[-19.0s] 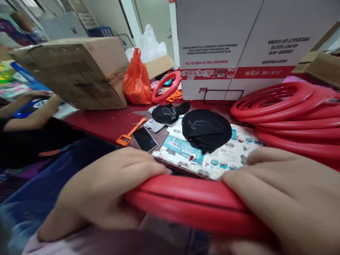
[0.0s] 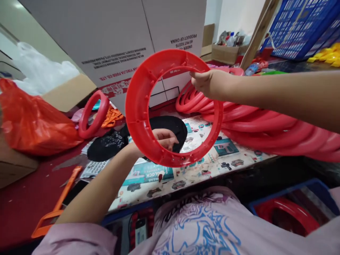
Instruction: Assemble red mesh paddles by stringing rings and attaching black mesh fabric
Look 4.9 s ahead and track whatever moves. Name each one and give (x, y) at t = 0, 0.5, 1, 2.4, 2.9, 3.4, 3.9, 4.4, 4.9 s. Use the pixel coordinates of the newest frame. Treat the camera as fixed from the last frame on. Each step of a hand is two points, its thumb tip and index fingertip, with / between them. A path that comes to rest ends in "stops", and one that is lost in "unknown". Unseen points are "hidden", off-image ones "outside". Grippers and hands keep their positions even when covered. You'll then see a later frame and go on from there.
red ring half with inner pegs: (174, 108) (158, 116) (124, 140) (135, 149) (128, 149) (128, 150) (130, 154) (127, 151) (128, 152)
thin wire string: hidden (205, 154) (177, 141) (174, 124) (175, 141) (177, 130) (183, 142) (187, 129) (192, 113)
left hand: (175, 141)/(175, 143) (191, 155)/(199, 152) (177, 138)/(176, 139) (175, 143)/(174, 142) (174, 141)/(172, 140) (176, 144)/(173, 141) (180, 151)/(177, 144) stops
right hand: (190, 95)/(198, 104) (170, 94)/(164, 99) (175, 153)/(177, 142) (185, 132)/(176, 125) (181, 160)/(180, 162) (181, 142)/(178, 141) (183, 145)/(182, 149) (184, 136)/(180, 126) (195, 118)/(198, 124)

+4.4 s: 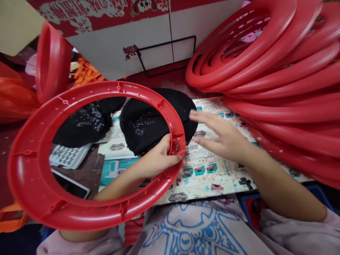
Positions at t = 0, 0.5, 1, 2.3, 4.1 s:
red ring half with inner pegs: (98, 154) (98, 157) (98, 157) (106, 149) (118, 140)
thin wire string: (203, 125) (223, 101) (189, 118) (222, 169) hidden
left hand: (188, 158)/(181, 143) (190, 158)/(182, 144) (189, 161)/(185, 138) (196, 162)/(192, 152) (173, 137)/(167, 123)
right hand: (196, 136)/(193, 118) (232, 116)/(228, 123) (193, 149)/(190, 141) (190, 154)/(190, 156) unknown

